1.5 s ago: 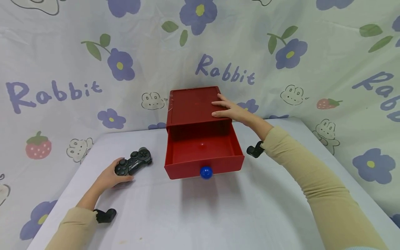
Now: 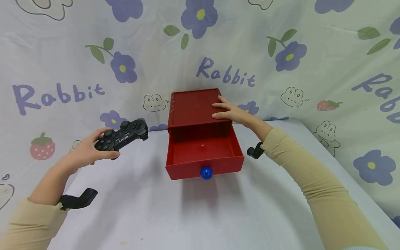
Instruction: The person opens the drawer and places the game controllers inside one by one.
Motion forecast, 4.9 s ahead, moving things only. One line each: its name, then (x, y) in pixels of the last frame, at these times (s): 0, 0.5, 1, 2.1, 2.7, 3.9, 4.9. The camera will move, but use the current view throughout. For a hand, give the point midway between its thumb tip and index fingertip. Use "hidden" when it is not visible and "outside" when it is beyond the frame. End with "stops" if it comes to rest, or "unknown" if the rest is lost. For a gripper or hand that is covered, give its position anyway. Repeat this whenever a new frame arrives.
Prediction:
black game controller: (123, 135) (132, 129) (147, 122) (193, 128) (204, 136) (209, 139) (207, 138)
left hand: (107, 141) (117, 133) (132, 127) (178, 133) (190, 139) (196, 141) (191, 138)

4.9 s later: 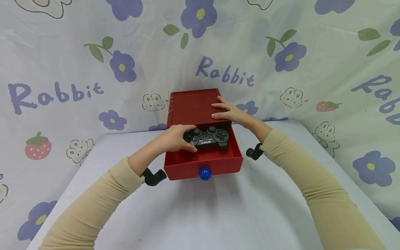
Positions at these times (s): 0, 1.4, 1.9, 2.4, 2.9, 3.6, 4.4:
red drawer with blue knob: (203, 156) (203, 156) (203, 156) (203, 152) (202, 146) (201, 139) hidden
left hand: (190, 139) (198, 176) (200, 179) (200, 174) (199, 165) (197, 156) unknown

